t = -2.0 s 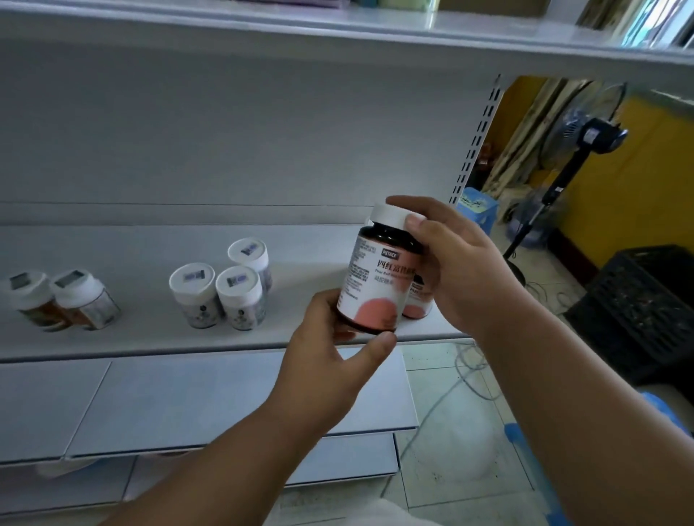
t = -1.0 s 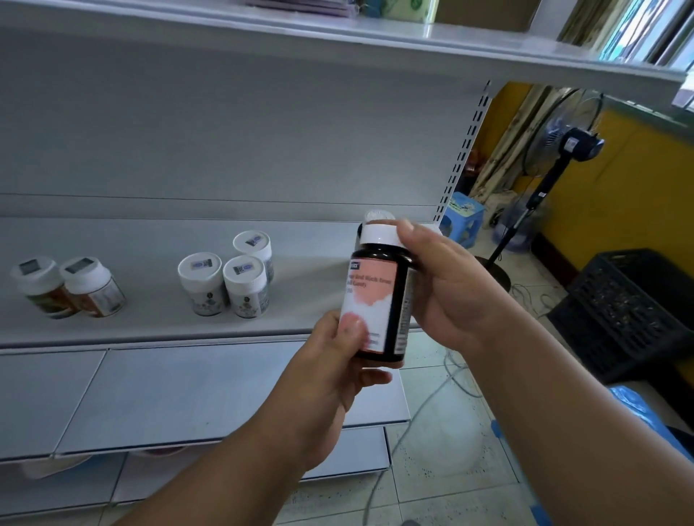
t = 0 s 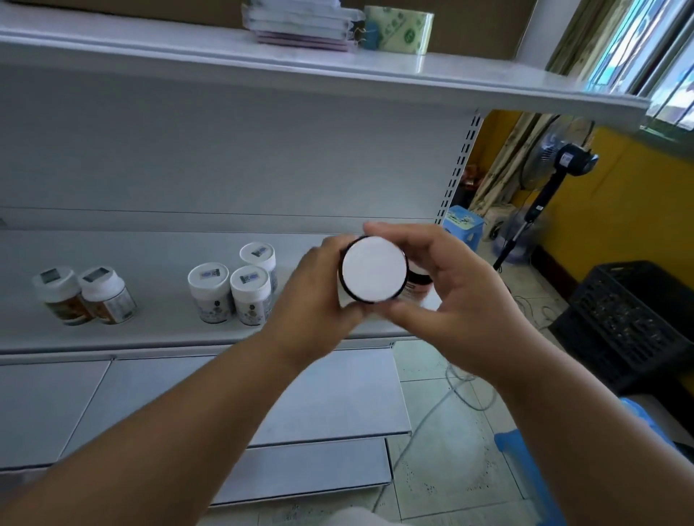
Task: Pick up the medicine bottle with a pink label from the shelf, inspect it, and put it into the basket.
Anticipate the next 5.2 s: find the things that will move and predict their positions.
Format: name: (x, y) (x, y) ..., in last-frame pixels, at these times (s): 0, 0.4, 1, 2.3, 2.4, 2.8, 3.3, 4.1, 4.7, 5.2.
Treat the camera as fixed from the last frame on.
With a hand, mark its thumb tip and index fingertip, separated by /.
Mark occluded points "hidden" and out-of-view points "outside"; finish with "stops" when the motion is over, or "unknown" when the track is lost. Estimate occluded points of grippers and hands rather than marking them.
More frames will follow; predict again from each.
dark medicine bottle with pink label and white cap: (373, 271) (401, 300) (384, 275) (370, 279) stops
dark medicine bottle with pink label and white cap: (416, 282) (416, 282) (416, 282) (424, 307) (418, 308) (401, 317) (394, 317) (384, 312) (439, 305) (432, 294)
left hand: (378, 299)/(364, 244) (399, 345)/(389, 313) (389, 308)/(364, 283) (427, 360)/(401, 322) (420, 359)/(402, 326) (385, 349)/(396, 332) (378, 345)/(389, 341) (384, 345)/(387, 333) (448, 333)/(431, 333) (436, 314)/(424, 305)
right hand: (377, 307)/(377, 236) (412, 254)/(406, 243) (375, 240)/(381, 224) (437, 258)/(426, 252) (440, 262)/(417, 253) (415, 265)/(401, 255) (401, 261)/(381, 269) (386, 271)/(387, 254) (440, 248)/(426, 261) (441, 256)/(436, 249)

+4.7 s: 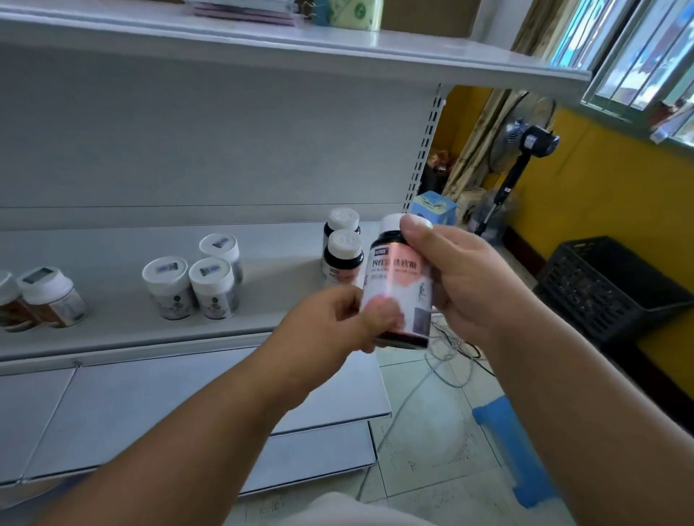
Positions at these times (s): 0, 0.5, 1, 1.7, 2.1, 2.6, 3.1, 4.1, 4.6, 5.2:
dark medicine bottle with pink label and white cap: (398, 284) (402, 272) (382, 258) stops
dark medicine bottle with pink label and white cap: (340, 227) (340, 227) (340, 227) (344, 192) (372, 250) (355, 277) (347, 276) (325, 282) (328, 288) (394, 282)
left hand: (404, 310)/(392, 313) (399, 294)/(389, 287) (342, 321)/(309, 280) (343, 323)/(310, 279) (332, 302)/(332, 277) (340, 297)/(348, 290) (329, 315)/(338, 299) (304, 304)/(335, 304) (346, 342)/(326, 295) (408, 335)/(383, 285)
right hand: (393, 227)/(384, 242) (401, 236)/(398, 230) (375, 253)/(377, 228) (361, 166)/(369, 159) (393, 196)/(378, 200) (367, 219)/(357, 220) (357, 207)/(343, 221) (323, 219)/(337, 231) (317, 255)/(334, 223) (390, 251)/(401, 225)

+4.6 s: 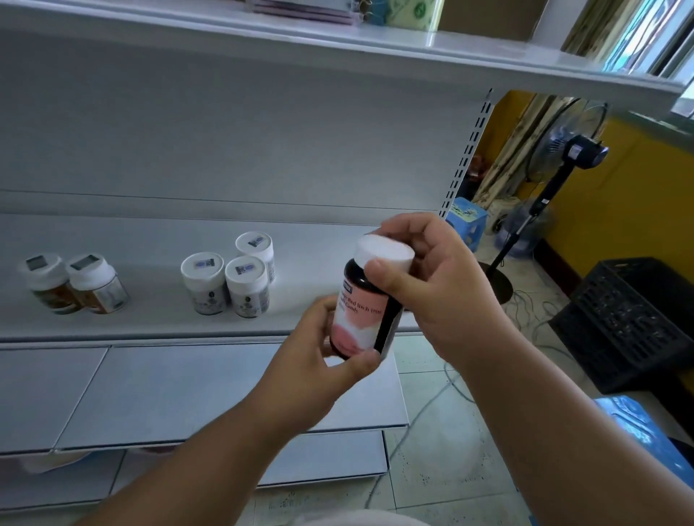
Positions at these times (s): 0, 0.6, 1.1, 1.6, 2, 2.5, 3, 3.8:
dark medicine bottle with pink label and white cap: (369, 300) (442, 301) (362, 364) outside hidden hidden hidden outside
left hand: (384, 358)/(364, 306) (452, 359)/(427, 302) (394, 370)/(358, 374) outside unknown
right hand: (363, 267)/(381, 233) (445, 270)/(456, 242) (329, 298)/(331, 319) outside unknown

